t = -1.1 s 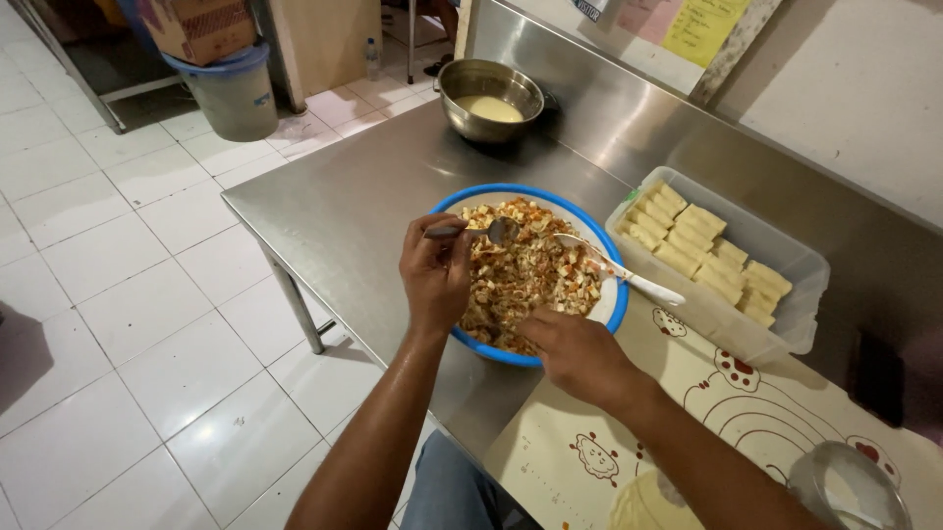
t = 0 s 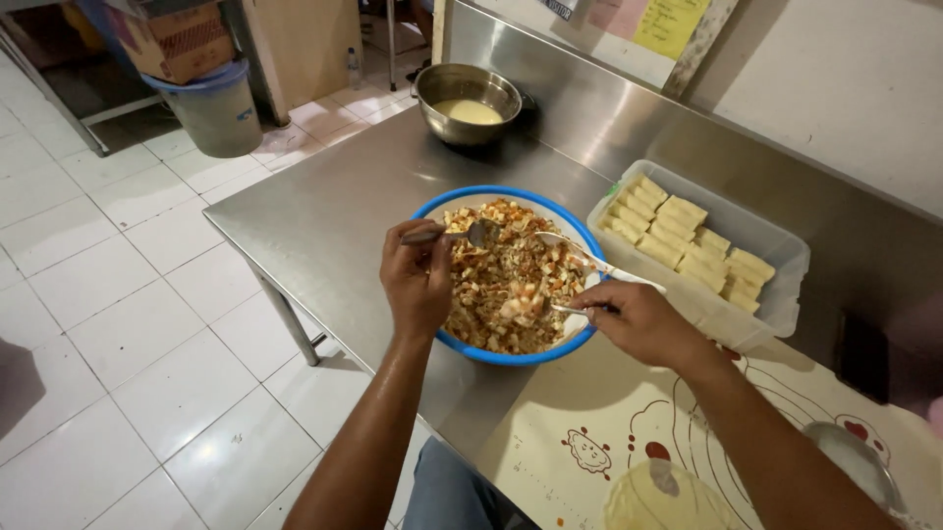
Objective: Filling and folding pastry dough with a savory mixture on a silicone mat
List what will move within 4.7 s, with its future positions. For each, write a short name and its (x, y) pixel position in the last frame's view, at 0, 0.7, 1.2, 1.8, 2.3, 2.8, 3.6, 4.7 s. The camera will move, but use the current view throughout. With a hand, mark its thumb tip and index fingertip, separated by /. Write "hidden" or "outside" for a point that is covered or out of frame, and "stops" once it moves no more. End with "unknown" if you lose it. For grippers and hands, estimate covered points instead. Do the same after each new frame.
metal spoon: (457, 236) (457, 235) (464, 236) (486, 265) outside outside outside outside
metal fork: (566, 309) (575, 317) (610, 317) outside outside outside outside outside
scoop of savory filling: (520, 306) hidden hidden outside outside outside outside outside
left hand: (440, 234)/(442, 229) (445, 233)/(447, 228) (456, 235)/(449, 232) (443, 286)/(456, 294) outside outside outside outside
right hand: (590, 317)/(575, 309) (578, 323)/(570, 329) (629, 308)/(616, 317) outside outside outside outside outside

